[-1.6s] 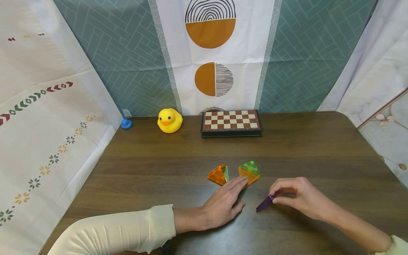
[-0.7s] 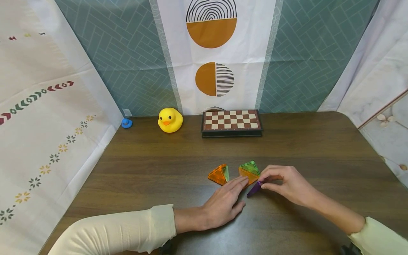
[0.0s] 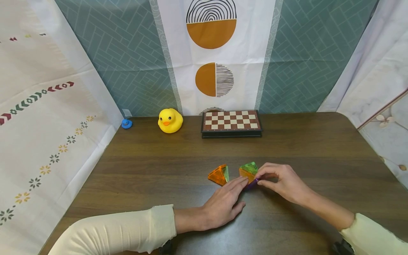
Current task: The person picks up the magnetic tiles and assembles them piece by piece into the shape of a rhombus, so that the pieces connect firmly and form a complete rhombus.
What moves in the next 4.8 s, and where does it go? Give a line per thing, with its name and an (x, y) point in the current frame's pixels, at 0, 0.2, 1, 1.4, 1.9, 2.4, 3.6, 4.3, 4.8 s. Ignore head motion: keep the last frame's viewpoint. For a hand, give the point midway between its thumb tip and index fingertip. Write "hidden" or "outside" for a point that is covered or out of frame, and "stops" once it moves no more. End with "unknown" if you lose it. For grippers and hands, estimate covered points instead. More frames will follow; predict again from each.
left hand: (246, 192) (246, 192) (246, 192) (246, 192) (245, 191) (245, 190) (237, 189) (218, 168) (216, 171)
right hand: (255, 184) (254, 183) (254, 173) (251, 173) (250, 174) (249, 175) (249, 177) (253, 178) (253, 179)

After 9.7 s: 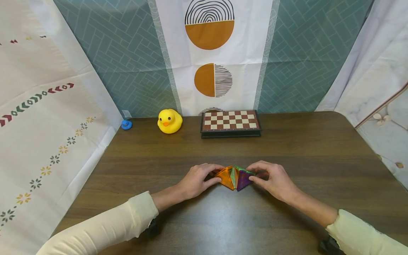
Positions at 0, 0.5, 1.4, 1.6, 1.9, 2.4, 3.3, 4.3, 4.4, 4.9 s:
right hand: (247, 177) (246, 177) (244, 175) (243, 175) (241, 174) (238, 173) stops

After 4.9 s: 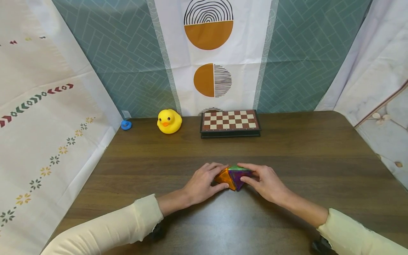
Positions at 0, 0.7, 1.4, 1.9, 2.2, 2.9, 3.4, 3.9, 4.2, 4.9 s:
left hand: (227, 177) (227, 176) (227, 176) (227, 175) (229, 176) (229, 176) (223, 176) (216, 179) stops
right hand: (238, 172) (237, 173) (237, 173) (236, 173) (236, 174) (232, 176) (235, 174) (247, 172) stops

